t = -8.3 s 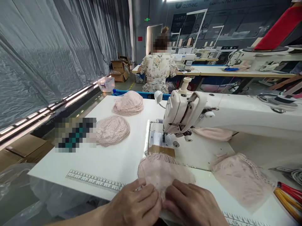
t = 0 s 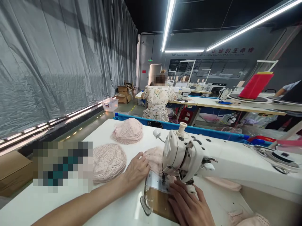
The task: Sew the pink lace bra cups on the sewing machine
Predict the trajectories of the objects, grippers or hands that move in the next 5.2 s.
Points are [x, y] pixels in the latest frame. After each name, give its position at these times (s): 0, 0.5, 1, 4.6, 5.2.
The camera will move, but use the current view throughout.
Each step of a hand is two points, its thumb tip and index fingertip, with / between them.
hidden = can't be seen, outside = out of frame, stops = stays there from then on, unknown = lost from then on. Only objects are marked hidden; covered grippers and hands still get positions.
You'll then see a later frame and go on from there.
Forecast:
pink lace bra cup: [156, 160] outside hidden hidden hidden
pink lace bra cup: [250, 220] [250, 220] [250, 220] outside outside
left hand: [145, 164]/[147, 171] outside unknown
right hand: [175, 197]/[169, 189] outside unknown

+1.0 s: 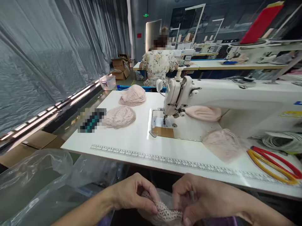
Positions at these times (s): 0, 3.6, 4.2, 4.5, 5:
pink lace bra cup: [225, 144] [164, 206] [161, 215] [161, 213] [158, 213]
left hand: [161, 218]/[159, 211] [165, 189]/[168, 201] [163, 209]/[163, 216] [159, 215]/[164, 214] [162, 202]/[161, 208]
right hand: [184, 225]/[180, 223] [164, 202]/[167, 211] [162, 201]/[163, 199] [161, 196]/[164, 201] [160, 192]/[163, 197]

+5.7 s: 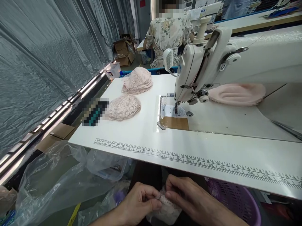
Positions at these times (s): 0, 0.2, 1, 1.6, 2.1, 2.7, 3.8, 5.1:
pink lace bra cup: [165, 208] [167, 203] [165, 209] [165, 211] [163, 215] [164, 218] [163, 215] [166, 215]
left hand: [167, 202]/[164, 211] [164, 206]/[161, 208] [162, 202]/[146, 207] [166, 221]/[161, 213] outside/[159, 219] outside/[161, 221] [157, 214]/[154, 214] [151, 224]/[146, 224]
right hand: [169, 193]/[171, 199] [179, 211]/[176, 204] [176, 218]/[182, 210] [182, 217]/[167, 197] outside/[176, 221] outside/[177, 225] outside/[173, 223] [184, 218]/[174, 213]

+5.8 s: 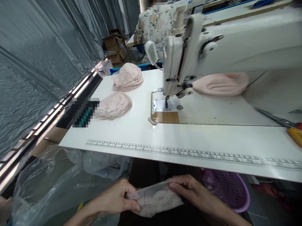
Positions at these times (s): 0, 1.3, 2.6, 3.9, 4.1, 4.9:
pink lace bra cup: [155, 199] [156, 213] [157, 207] [157, 198] [158, 201] [156, 195]
left hand: [146, 211]/[139, 215] [152, 225]/[150, 217] [156, 221]/[154, 209] [151, 202]/[146, 206] [150, 204]/[148, 201] [143, 197]/[147, 197]
right hand: [171, 185]/[172, 200] outside/[171, 221] [162, 220]/[174, 216] [166, 203]/[169, 207] [165, 204]/[171, 208] [164, 202]/[170, 208]

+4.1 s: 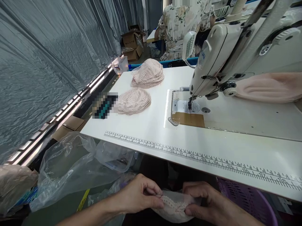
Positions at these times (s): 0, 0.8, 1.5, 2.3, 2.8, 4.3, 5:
pink lace bra cup: [175, 205] [171, 199] [173, 204] [171, 205] [171, 205] [169, 208] [169, 213]
left hand: [167, 207]/[163, 203] [159, 199]/[162, 199] [166, 207]/[151, 211] [168, 215]/[151, 209] [163, 206]/[160, 213] [168, 215]/[165, 209] [165, 217]/[156, 219]
right hand: [183, 211]/[189, 217] [181, 208]/[187, 216] [180, 207]/[190, 217] [176, 211]/[184, 219] [176, 221]/[182, 215] [172, 212]/[180, 219] [172, 212]/[179, 218]

